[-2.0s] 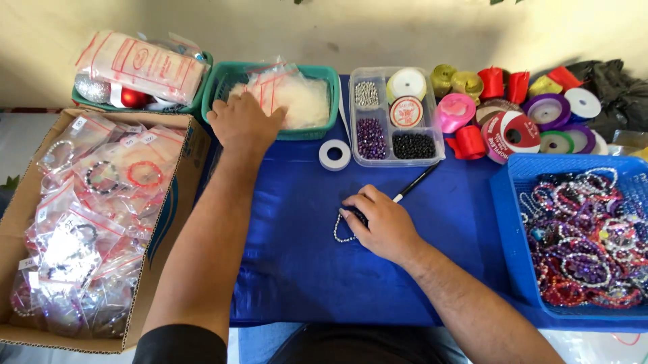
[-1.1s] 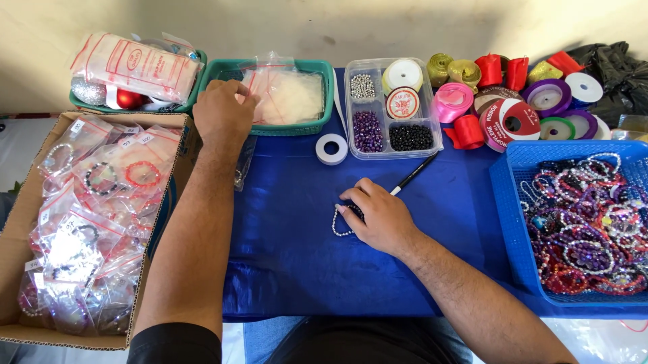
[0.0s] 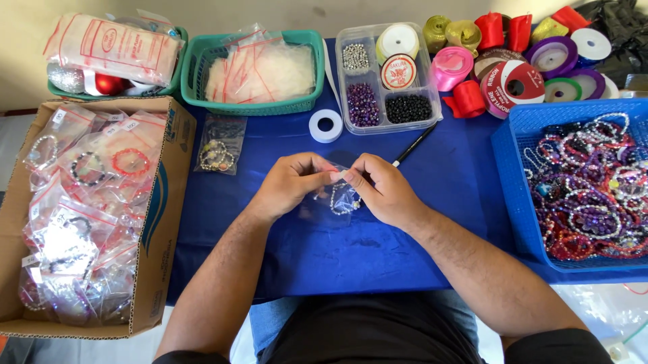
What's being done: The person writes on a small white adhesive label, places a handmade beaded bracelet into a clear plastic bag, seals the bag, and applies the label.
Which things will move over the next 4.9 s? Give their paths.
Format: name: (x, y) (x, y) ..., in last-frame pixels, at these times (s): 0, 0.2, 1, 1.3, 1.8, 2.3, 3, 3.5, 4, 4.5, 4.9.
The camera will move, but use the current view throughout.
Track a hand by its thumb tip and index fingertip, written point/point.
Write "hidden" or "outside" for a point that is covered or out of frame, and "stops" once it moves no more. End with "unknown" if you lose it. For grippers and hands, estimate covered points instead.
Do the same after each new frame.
clear zip bag with red seal: (332, 194) (342, 204) (335, 200) (328, 194) (332, 196) (331, 202) (322, 199) (323, 193) stops
silver and black beaded bracelet: (345, 198) (345, 198) (345, 198) (345, 198) (345, 198) (345, 198) (345, 198) (345, 198) (349, 203) (361, 170) (362, 170)
left hand: (336, 176)/(335, 175) (335, 177)/(342, 182) (334, 168)/(329, 167) (332, 166)/(323, 159) (336, 180)/(337, 172) (336, 186)/(345, 166) (337, 200)/(345, 164) (339, 204)/(338, 167) (337, 198)/(336, 157) (334, 198)/(335, 158) (338, 204)/(341, 164)
right hand: (347, 174)/(356, 181) (346, 177)/(367, 182) (348, 171)/(352, 170) (352, 174)/(352, 171) (365, 175)/(345, 177) (361, 179)/(344, 178) (351, 196)/(341, 182) (355, 180)/(349, 172) (359, 222)/(356, 190) (366, 171)/(371, 166) (377, 158)/(373, 159)

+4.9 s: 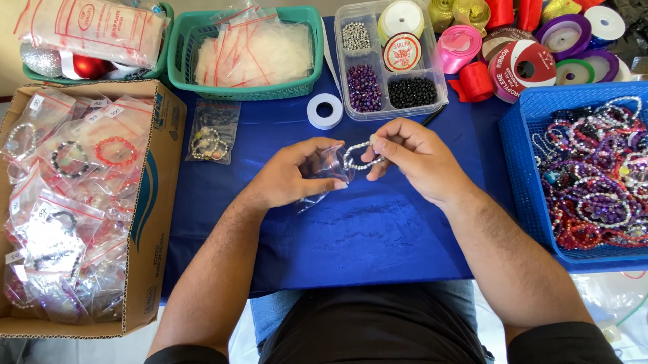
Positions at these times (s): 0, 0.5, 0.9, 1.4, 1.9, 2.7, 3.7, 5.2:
clear zip bag with red seal: (323, 174) (325, 176) (328, 170) (331, 173) (335, 175) (341, 181) (343, 183) (352, 192)
silver and black beaded bracelet: (362, 155) (349, 161) (333, 165) (326, 188) (330, 194) (339, 200) (341, 201) (354, 209)
left hand: (337, 191)/(341, 148) (340, 188)/(343, 145) (338, 183)/(339, 136) (335, 184)/(338, 134) (338, 185)/(340, 153) (322, 157)/(335, 156) (327, 158)/(329, 160) (334, 165)/(339, 168)
right hand: (379, 141)/(375, 143) (375, 149)/(362, 129) (365, 168)/(350, 159) (354, 175)/(353, 167) (363, 157)/(363, 153) (361, 159)/(364, 160) (359, 164)/(364, 163) (353, 167)/(355, 168)

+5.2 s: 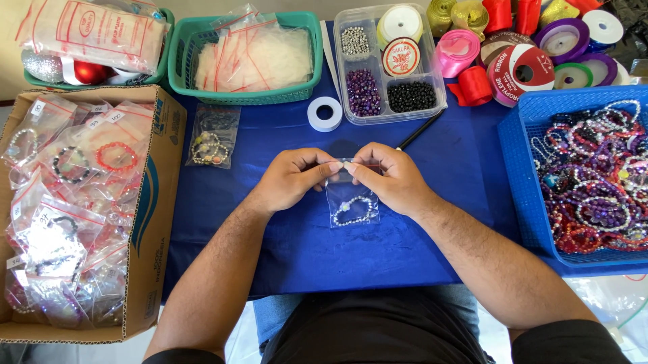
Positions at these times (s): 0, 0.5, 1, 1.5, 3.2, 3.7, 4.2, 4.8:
clear zip bag with red seal: (351, 194) (352, 194) (343, 197) (303, 176) (264, 134) (230, 128) (223, 122) (209, 136)
silver and black beaded bracelet: (353, 210) (354, 210) (343, 213) (302, 182) (265, 150) hidden hidden (208, 148)
left hand: (334, 166)/(338, 170) (337, 169)/(341, 173) (336, 169)/(336, 172) (296, 155)/(285, 118) (291, 151)/(270, 141) (229, 136)/(222, 140) (259, 140)/(209, 118) (297, 148)/(283, 128)
right hand: (352, 168)/(354, 170) (350, 169)/(352, 172) (351, 165)/(347, 172) (341, 183)/(342, 168) (599, 164)/(612, 154) unknown

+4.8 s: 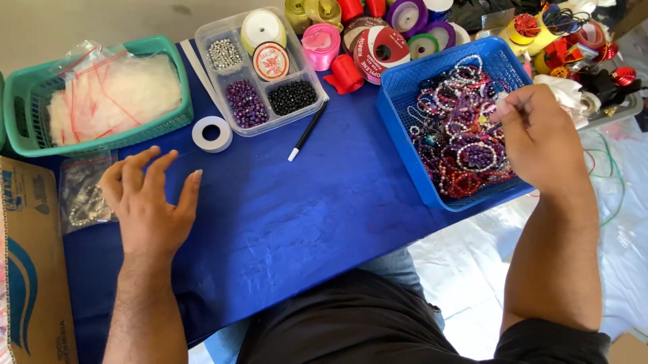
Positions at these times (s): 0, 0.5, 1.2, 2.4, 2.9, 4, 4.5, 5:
purple beaded bracelet: (488, 123) (261, 200) (232, 183) (229, 190) (233, 194) (234, 209) (239, 204) (239, 204)
clear zip bag with red seal: hidden hidden hidden hidden hidden hidden (108, 71) (240, 179)
left hand: (194, 175)/(169, 159) (234, 212)/(236, 181) (229, 195)/(230, 185) (234, 185)/(230, 175) (235, 185)/(226, 184) (119, 93)/(86, 92) (110, 92)/(92, 91) (229, 178)/(235, 181)
right hand: (501, 108)/(507, 111) (296, 168)/(301, 160) (261, 170)/(243, 152) (251, 188)/(240, 168) (249, 195)/(240, 179) (251, 193)/(251, 184) (253, 196)/(253, 186) (267, 163)/(267, 127)

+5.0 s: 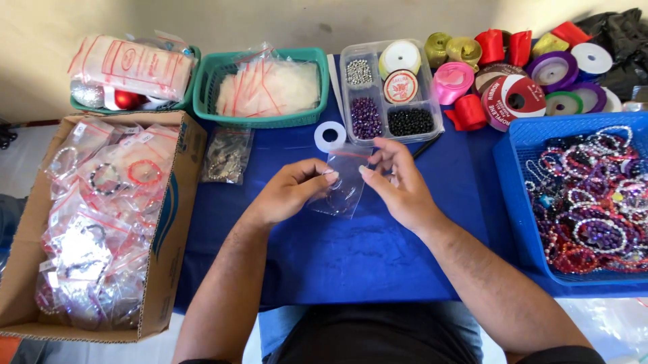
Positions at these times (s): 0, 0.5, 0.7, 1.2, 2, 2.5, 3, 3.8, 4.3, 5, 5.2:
purple beaded bracelet: (344, 198) (344, 198) (344, 198) (333, 201) (353, 193) (349, 188) (331, 198) (323, 214) (344, 225) stops
clear zip bag with red seal: (340, 182) (343, 201) (341, 203) (301, 186) (320, 206) (328, 209) (332, 203) (326, 202) (340, 209) stops
left hand: (332, 178)/(335, 182) (335, 189)/(338, 178) (330, 185)/(340, 176) (301, 164)/(304, 155) (328, 191)/(336, 177) (334, 189)/(339, 177) (331, 182)/(336, 173) (335, 194)/(334, 170) (345, 210)/(348, 207) (328, 182)/(336, 186) (333, 185)/(337, 185)
right hand: (368, 174)/(377, 143) (351, 185)/(364, 189) (347, 190)/(367, 189) (339, 201)/(341, 177) (358, 192)/(362, 183) (352, 187)/(353, 172) (357, 186)/(359, 166) (354, 186)/(353, 186) (359, 181)/(363, 182) (357, 187)/(358, 185) (357, 188)/(357, 188)

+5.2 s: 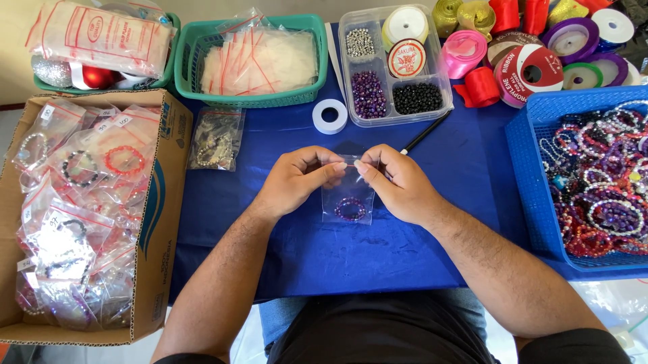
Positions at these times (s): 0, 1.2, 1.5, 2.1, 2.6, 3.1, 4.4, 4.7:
purple beaded bracelet: (350, 208) (343, 208) (342, 200) (281, 162) (203, 146) (202, 153) stops
clear zip bag with red seal: (347, 189) (342, 190) (339, 181) (286, 131) (206, 133) (210, 138) stops
pale beaded bracelet: hidden hidden hidden hidden hidden hidden (605, 209) (627, 170)
left hand: (336, 167)/(341, 166) (323, 159)/(326, 166) (319, 153)/(324, 160) (334, 171)/(332, 137) (335, 182)/(330, 148) (335, 184)/(333, 146) (339, 180)/(340, 148) (343, 180)/(342, 148)
right hand: (362, 170)/(362, 169) (357, 165)/(366, 169) (358, 164)/(372, 167) (293, 148)/(302, 121) (198, 147)/(201, 118) (191, 146)/(199, 130) (628, 216)/(636, 205) (631, 171)/(643, 159)

